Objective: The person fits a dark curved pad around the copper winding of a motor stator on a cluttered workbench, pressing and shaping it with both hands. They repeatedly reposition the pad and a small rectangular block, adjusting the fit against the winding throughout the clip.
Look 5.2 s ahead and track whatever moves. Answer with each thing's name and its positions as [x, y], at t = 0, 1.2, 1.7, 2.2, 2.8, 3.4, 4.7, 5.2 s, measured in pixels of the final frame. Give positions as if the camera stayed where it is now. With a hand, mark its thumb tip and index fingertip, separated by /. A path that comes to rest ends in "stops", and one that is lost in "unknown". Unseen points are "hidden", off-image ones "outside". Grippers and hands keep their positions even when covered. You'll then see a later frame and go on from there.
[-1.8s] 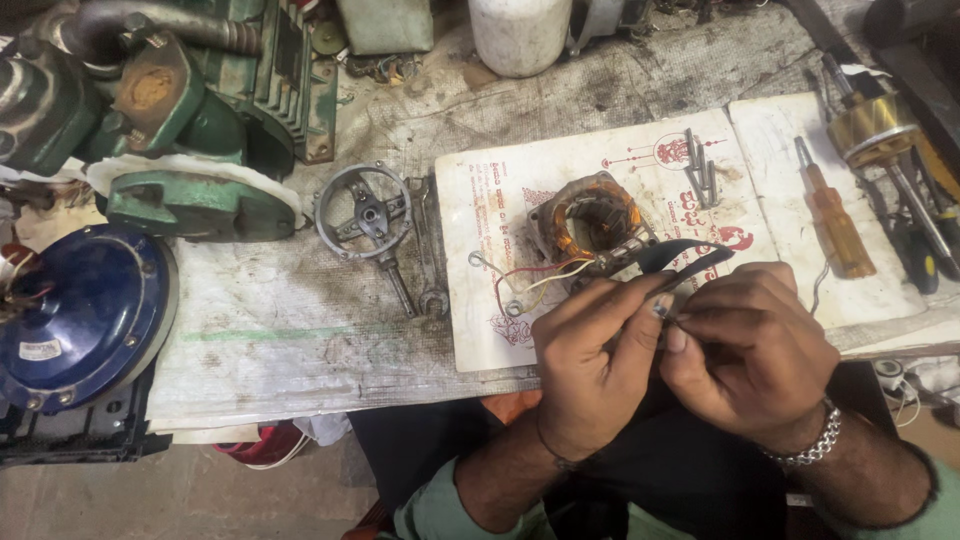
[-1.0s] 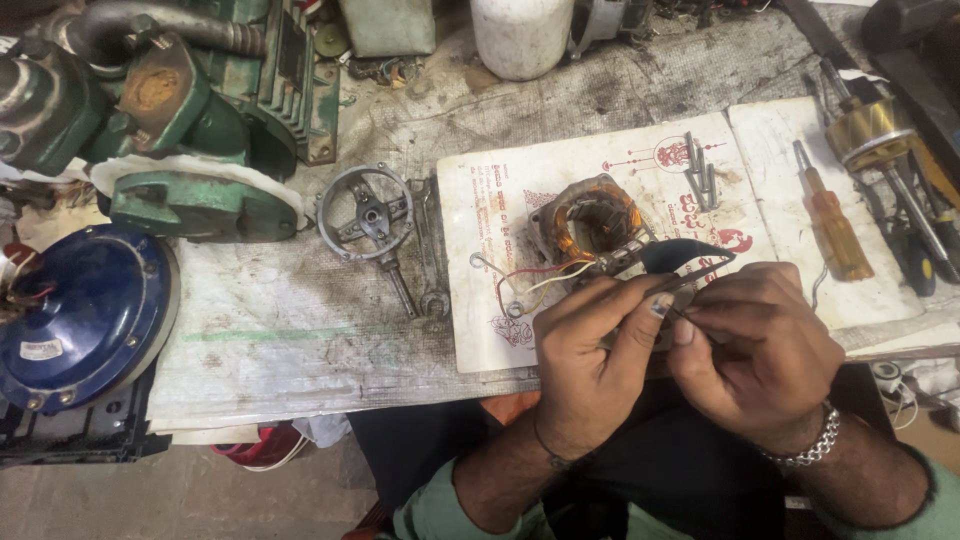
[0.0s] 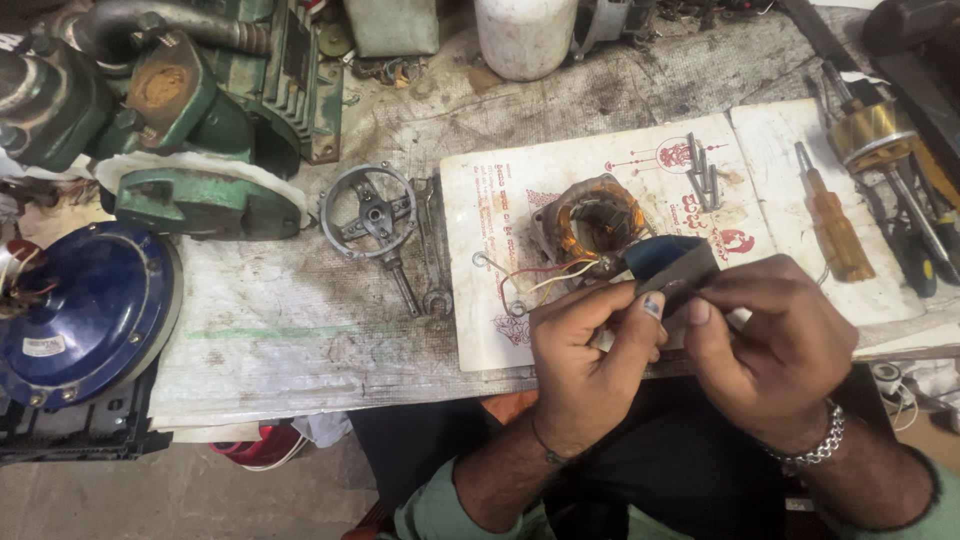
folded dark sandpaper with blue backing: [670, 267] [684, 294] [712, 294] [718, 291] [718, 278] [721, 269] [723, 260] [726, 260]
left hand: [656, 299]/[661, 292] [678, 339]/[680, 320] [704, 338]/[709, 318] [709, 337]/[712, 321] [705, 320]/[706, 301] [708, 310]/[708, 298] [712, 300]/[711, 293] [712, 302]/[709, 291]
right hand: [693, 294]/[719, 285] [700, 323]/[737, 318] [732, 321]/[768, 317] [738, 319]/[774, 317] [741, 306]/[775, 306] [741, 302]/[774, 297] [740, 295]/[769, 295] [743, 292]/[775, 287]

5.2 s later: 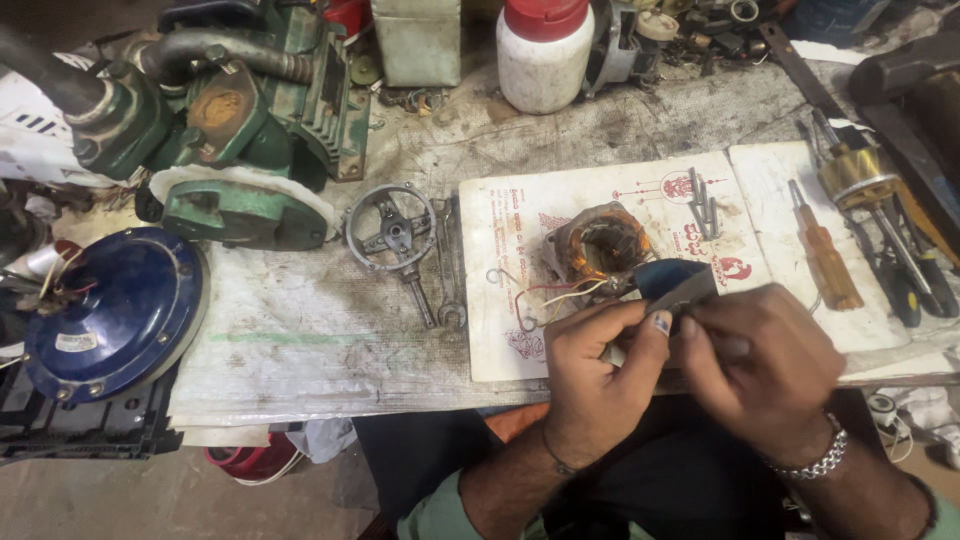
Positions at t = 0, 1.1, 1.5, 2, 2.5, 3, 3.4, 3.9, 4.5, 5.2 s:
right hand: [689, 310]/[713, 307] [694, 313]/[717, 305] [702, 311]/[722, 303] [706, 308]/[728, 299] [704, 308]/[719, 303] [699, 316]/[721, 310] [696, 322]/[718, 314] [756, 321]/[780, 308] [685, 320]/[715, 293] [696, 308]/[721, 296]

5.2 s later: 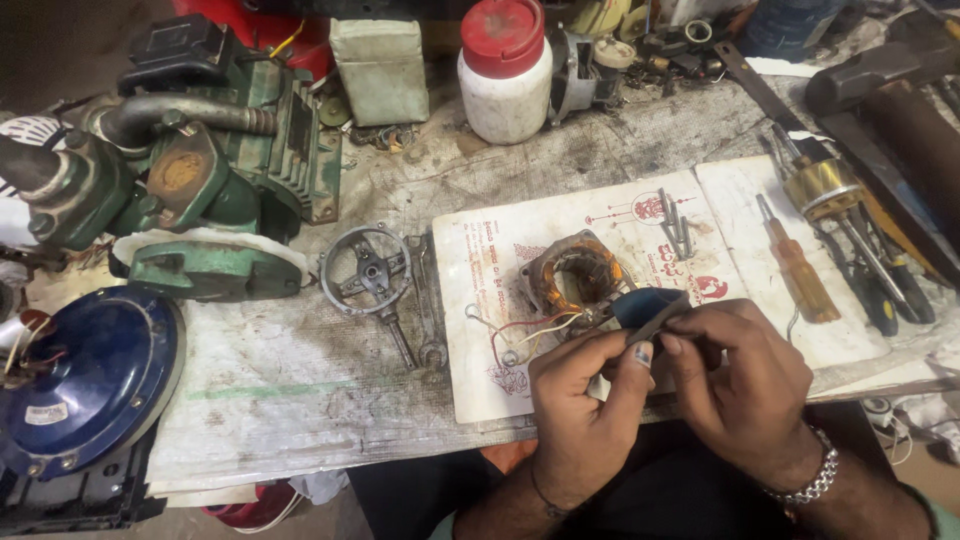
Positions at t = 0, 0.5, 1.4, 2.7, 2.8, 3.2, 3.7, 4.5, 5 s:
right hand: [668, 332]/[690, 319] [666, 333]/[689, 320] [685, 326]/[694, 315] [682, 337]/[682, 314] [672, 341]/[683, 319] [651, 339]/[670, 323] stops

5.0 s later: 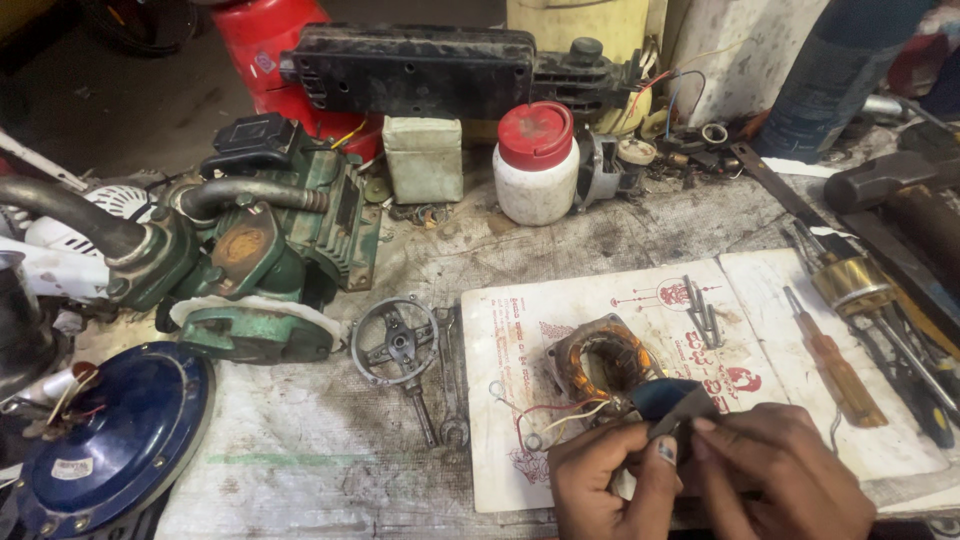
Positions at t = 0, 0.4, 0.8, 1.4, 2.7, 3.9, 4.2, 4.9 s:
left hand: [661, 445]/[665, 442] [662, 446]/[669, 441] [671, 447]/[670, 448] [667, 450]/[674, 444] [671, 451]/[678, 444] [670, 449]/[682, 448] [670, 449]/[681, 448] [661, 448]/[674, 470]
right hand: [691, 438]/[715, 426] [701, 437]/[726, 425] [711, 444]/[735, 430] [703, 454]/[721, 441] [695, 459]/[713, 443] [691, 453]/[713, 448] [692, 449]/[709, 438] [706, 437]/[721, 420]

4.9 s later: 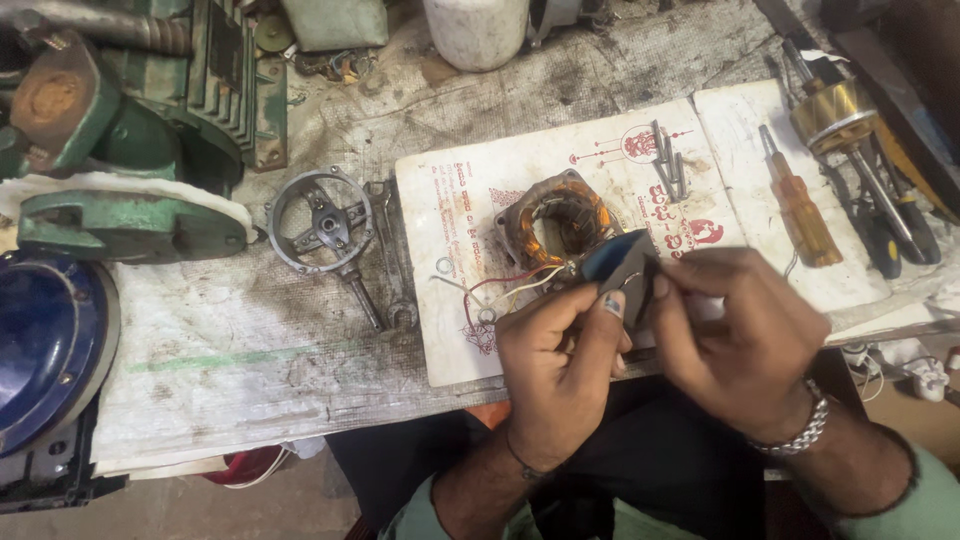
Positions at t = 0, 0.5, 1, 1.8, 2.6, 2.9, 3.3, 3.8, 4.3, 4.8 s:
left hand: [617, 299]/[628, 319] [619, 298]/[633, 308] [619, 297]/[635, 301] [621, 298]/[631, 308] [624, 309]/[625, 304] [619, 306]/[623, 300] [609, 305]/[617, 302] [598, 302]/[612, 302] [614, 306]/[622, 303] [623, 308]/[630, 299]
right hand: [662, 284]/[679, 265] [646, 296]/[667, 288] [647, 298]/[665, 286] [652, 295]/[671, 283] [640, 306]/[665, 297] [637, 306]/[662, 297] [640, 312]/[652, 291] [641, 309]/[638, 280] [644, 308]/[642, 283] [652, 308]/[649, 281]

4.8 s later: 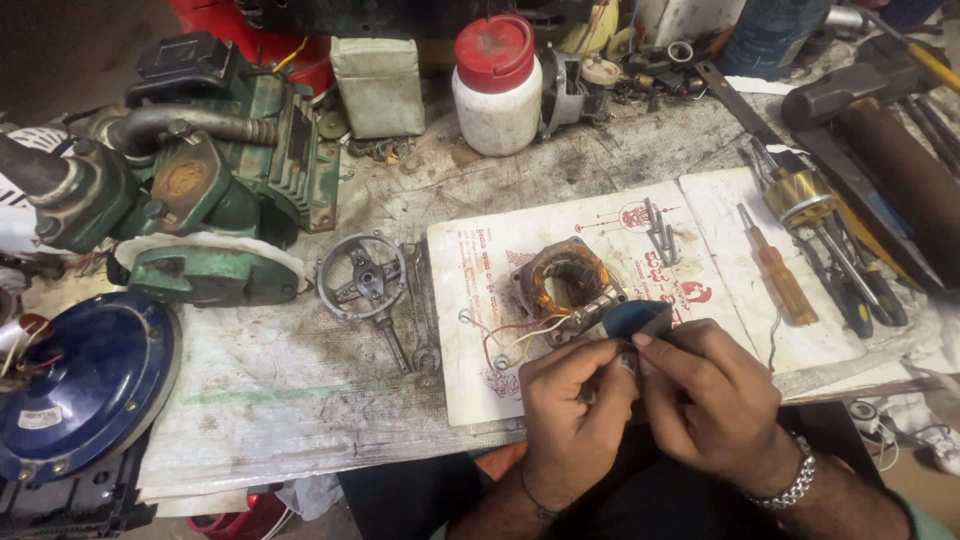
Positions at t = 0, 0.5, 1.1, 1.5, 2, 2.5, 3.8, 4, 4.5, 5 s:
right hand: [651, 357]/[645, 331] [647, 356]/[654, 337] [645, 356]/[655, 339] [650, 348]/[658, 330] [648, 352]/[657, 337] [656, 349]/[662, 331] [654, 352]/[670, 345] [644, 353]/[666, 344] [642, 356]/[664, 348] [651, 356]/[676, 350]

